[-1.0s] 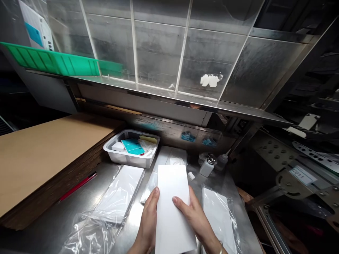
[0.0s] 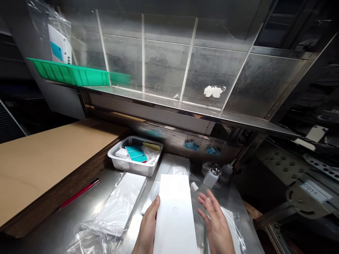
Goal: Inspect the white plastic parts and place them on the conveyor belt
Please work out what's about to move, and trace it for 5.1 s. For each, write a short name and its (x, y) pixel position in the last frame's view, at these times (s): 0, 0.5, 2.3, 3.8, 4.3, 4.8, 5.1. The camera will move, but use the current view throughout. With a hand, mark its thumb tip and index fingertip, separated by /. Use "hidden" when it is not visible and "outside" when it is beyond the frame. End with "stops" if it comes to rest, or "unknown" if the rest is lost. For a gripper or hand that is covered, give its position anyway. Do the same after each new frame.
white plastic panel: (175, 217) (174, 212) (178, 201) (178, 200) (150, 187) (140, 187) (131, 200)
left hand: (161, 198)/(167, 197) (159, 193)/(171, 193) (166, 193)/(171, 190) (167, 192)/(174, 188) (135, 175)/(148, 178) (126, 179)/(140, 177) (115, 193)/(135, 186)
right hand: (208, 199)/(205, 192) (210, 209)/(212, 225) unknown

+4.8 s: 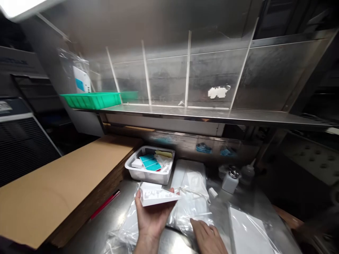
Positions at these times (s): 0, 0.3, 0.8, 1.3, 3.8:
white plastic panel: (158, 195) (152, 209) (179, 215) (182, 199) (182, 224)
clear plastic bag: hidden hidden (199, 215) (207, 205) (183, 221)
left hand: (144, 189)/(157, 186) (136, 203)/(153, 195) (173, 210)/(183, 205) (179, 193)/(185, 194) (170, 213)/(185, 208)

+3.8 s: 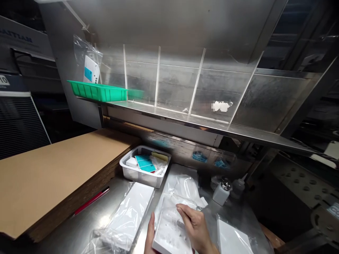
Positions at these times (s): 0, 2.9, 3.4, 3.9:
white plastic panel: (174, 227) hidden (142, 201) (142, 201)
clear plastic bag: (175, 224) hidden (139, 208) (139, 208)

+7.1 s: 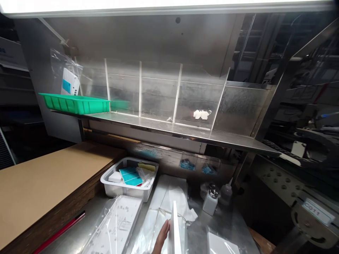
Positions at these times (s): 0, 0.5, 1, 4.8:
white plastic panel: (175, 229) (182, 231) (190, 234) hidden
white wiping cloth: (177, 198) (177, 198) (177, 198) (217, 199)

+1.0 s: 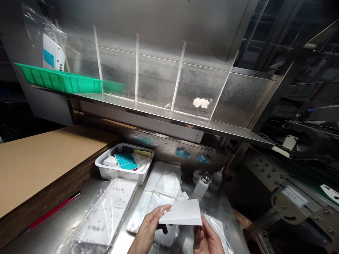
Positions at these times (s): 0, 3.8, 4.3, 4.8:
white wiping cloth: (171, 183) (208, 183) (209, 185) (208, 186)
right hand: (200, 216)/(196, 211) (207, 176)/(206, 178) (210, 180)/(204, 179) (211, 180)/(204, 181)

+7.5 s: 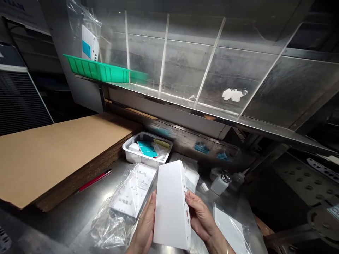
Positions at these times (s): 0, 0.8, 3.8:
white plastic panel: (172, 205) (176, 214) hidden
left hand: (157, 195)/(160, 188) (168, 188)/(165, 183) unknown
right hand: (185, 196)/(184, 200) (188, 208)/(185, 209) unknown

